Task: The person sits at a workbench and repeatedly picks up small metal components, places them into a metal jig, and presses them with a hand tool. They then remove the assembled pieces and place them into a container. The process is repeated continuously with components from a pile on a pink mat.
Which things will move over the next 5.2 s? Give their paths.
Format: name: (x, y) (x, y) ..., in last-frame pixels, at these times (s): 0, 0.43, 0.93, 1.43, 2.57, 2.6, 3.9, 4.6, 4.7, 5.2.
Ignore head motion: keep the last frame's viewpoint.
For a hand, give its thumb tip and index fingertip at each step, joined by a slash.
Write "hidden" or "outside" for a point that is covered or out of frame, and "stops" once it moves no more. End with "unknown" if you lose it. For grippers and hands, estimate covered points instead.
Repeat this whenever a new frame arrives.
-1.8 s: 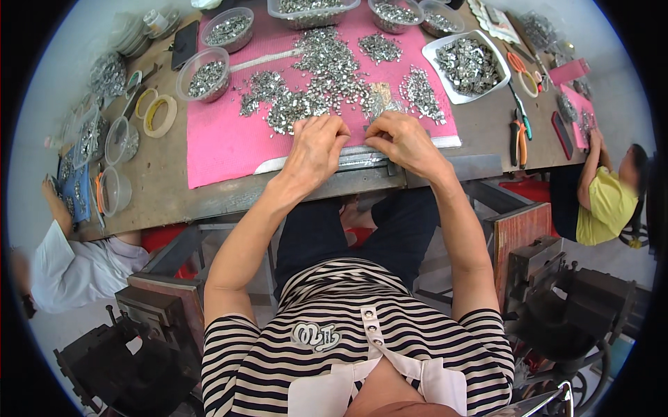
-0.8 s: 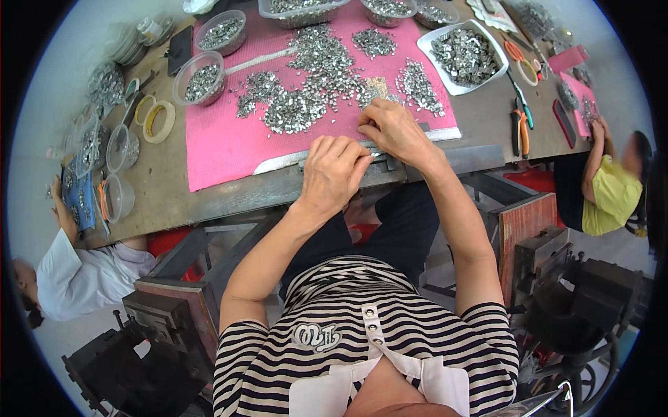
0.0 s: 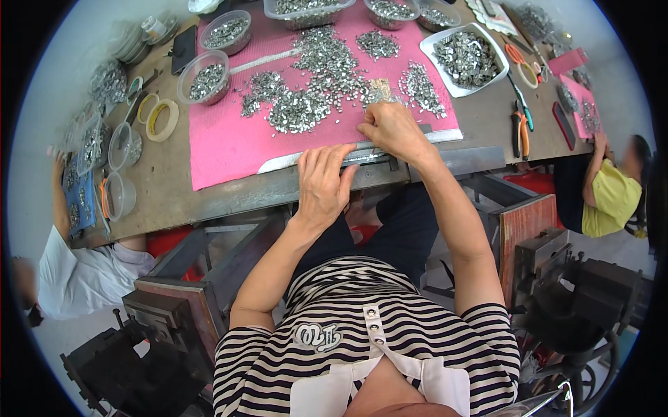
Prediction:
left hand: (354, 168)/(351, 146) (354, 167)/(352, 146) (354, 168)/(352, 145) (353, 164)/(353, 145) (349, 124)/(348, 118) (348, 127)/(346, 120) (353, 108)/(354, 103) (348, 146)/(347, 142) (349, 148)/(348, 145) (354, 152)/(353, 149)
right hand: (363, 126)/(372, 124) (372, 154)/(373, 152) (370, 155)/(372, 151) (373, 165)/(371, 156) (383, 150)/(385, 146) (382, 153)/(385, 148) (397, 135)/(397, 131) (393, 121)/(394, 119) stops

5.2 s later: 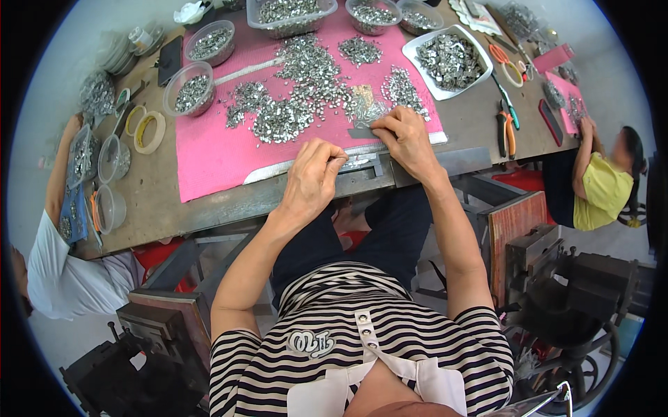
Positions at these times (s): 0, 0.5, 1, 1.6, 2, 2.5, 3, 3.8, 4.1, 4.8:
long metal jig bar: (342, 166) (342, 166) (342, 166) (342, 166) (339, 166) (334, 167) (335, 165) (302, 172) stops
left hand: (338, 160)/(337, 157) (346, 161)/(345, 158) (347, 160)/(345, 158) (351, 166)/(350, 161) (349, 170)/(348, 154) (346, 172)/(345, 150) (347, 172)/(346, 150) (251, 110)/(247, 92) (247, 103)/(246, 97) (311, 135)/(316, 124)
right hand: (378, 129)/(377, 124) (374, 137)/(376, 136) (380, 131)/(380, 126) (371, 132)/(373, 128) (369, 143)/(371, 138) (361, 160)/(364, 155) (371, 164)/(368, 153) (273, 93)/(272, 87) (261, 95)/(263, 91) (341, 140)/(344, 134)

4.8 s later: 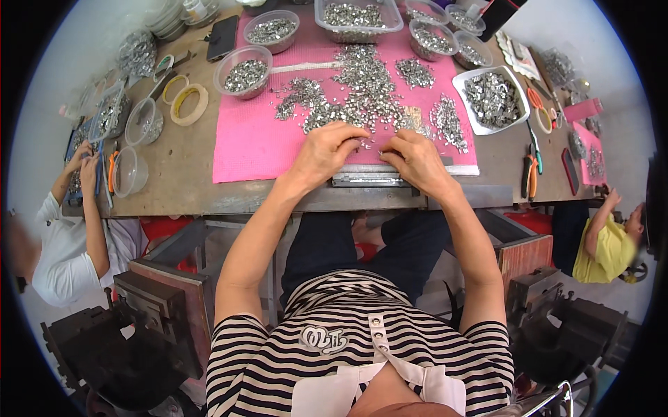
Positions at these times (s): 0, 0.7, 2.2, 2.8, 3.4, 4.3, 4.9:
long metal jig bar: (375, 179) (375, 179) (375, 179) (358, 182) (358, 183) (364, 179) (364, 179)
left hand: (358, 144)/(364, 134) (356, 147)/(353, 143) (349, 178)/(348, 172) (349, 180)/(349, 172) (351, 184)/(353, 176) (344, 154)/(342, 150) (345, 151)/(344, 146)
right hand: (384, 155)/(388, 149) (374, 176)/(376, 173) (372, 166)/(375, 162) (369, 180)/(370, 174) (368, 181)/(369, 175) (369, 180)/(370, 177) (372, 138)/(373, 132)

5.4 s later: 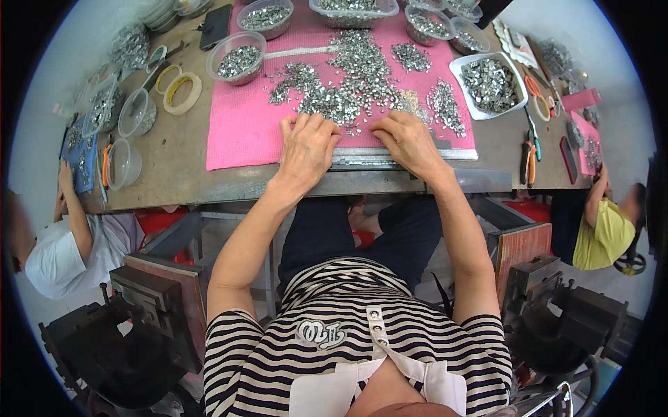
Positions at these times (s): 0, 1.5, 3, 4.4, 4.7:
left hand: (335, 137)/(335, 133) (365, 166)/(364, 159) (362, 162)/(362, 156) (352, 153)/(352, 146) (352, 135)/(351, 131)
right hand: (376, 134)/(377, 130) (387, 147)/(391, 142) (377, 163)/(379, 157) (361, 131)/(364, 128) (380, 154)/(382, 149)

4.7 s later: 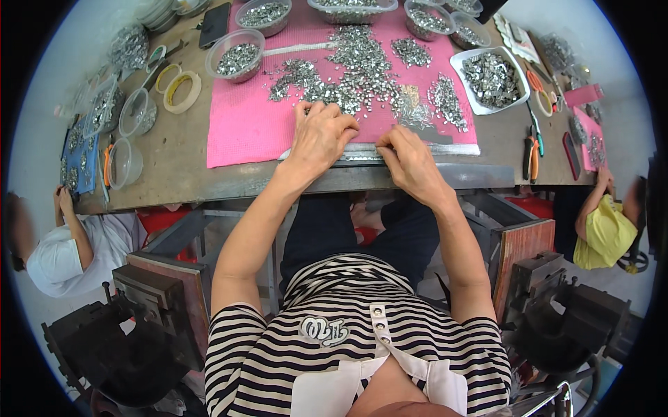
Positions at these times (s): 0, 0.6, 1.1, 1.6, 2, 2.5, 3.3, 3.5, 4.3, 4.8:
long metal jig bar: (361, 158) (361, 158) (361, 158) (361, 158) (361, 158) (361, 158) (361, 158) (361, 158) (388, 158) (382, 162)
left hand: (353, 130)/(352, 126) (341, 130)/(339, 127) (346, 135)/(347, 132) (373, 156)/(372, 151) (375, 161)/(375, 156) (349, 129)/(349, 125) (359, 136)/(360, 131) (375, 154)/(374, 149) (373, 167)/(377, 151) (330, 163)/(328, 146)
right hand: (381, 149)/(383, 144) (382, 165)/(380, 159) (374, 144)/(374, 138) (364, 121)/(368, 118) (359, 120)/(360, 116) (378, 131)/(382, 128) (390, 158)/(393, 154) (392, 159)/(392, 153) (404, 145)/(403, 139) (400, 183)/(407, 153)

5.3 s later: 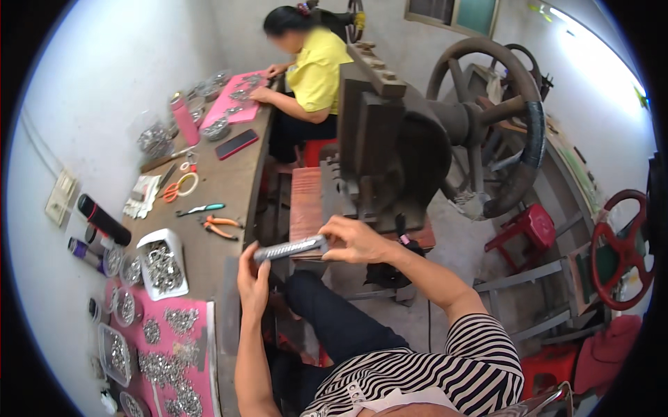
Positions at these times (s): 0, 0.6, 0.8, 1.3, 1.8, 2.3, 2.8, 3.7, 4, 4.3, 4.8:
long metal jig bar: (292, 249) (347, 201) (350, 202) (350, 200) (356, 196) (356, 195) (349, 193) (264, 295) (237, 356) stops
dark iron press handwheel: (485, 127) (485, 127) (485, 127) (487, 127) (484, 129) (485, 131) (477, 126) (293, 321) stops
left hand: (267, 262)/(259, 245) (338, 181)/(340, 168) (338, 189)/(333, 174) (367, 228)/(343, 190) (373, 218)/(351, 182) (372, 217)/(349, 182) (337, 171)/(337, 151) (255, 317)/(241, 311) (234, 379)/(219, 376) (227, 382)/(215, 377) (232, 388)/(217, 387)
right hand: (326, 259)/(322, 237) (339, 231)/(360, 222) (371, 230)/(382, 213) (514, 180)/(522, 181) (538, 105)/(540, 112) (528, 96)/(536, 95) (534, 93)/(552, 78) (273, 284)/(251, 277) (234, 341)/(217, 345) (235, 356)/(211, 348) (235, 357)/(210, 345)

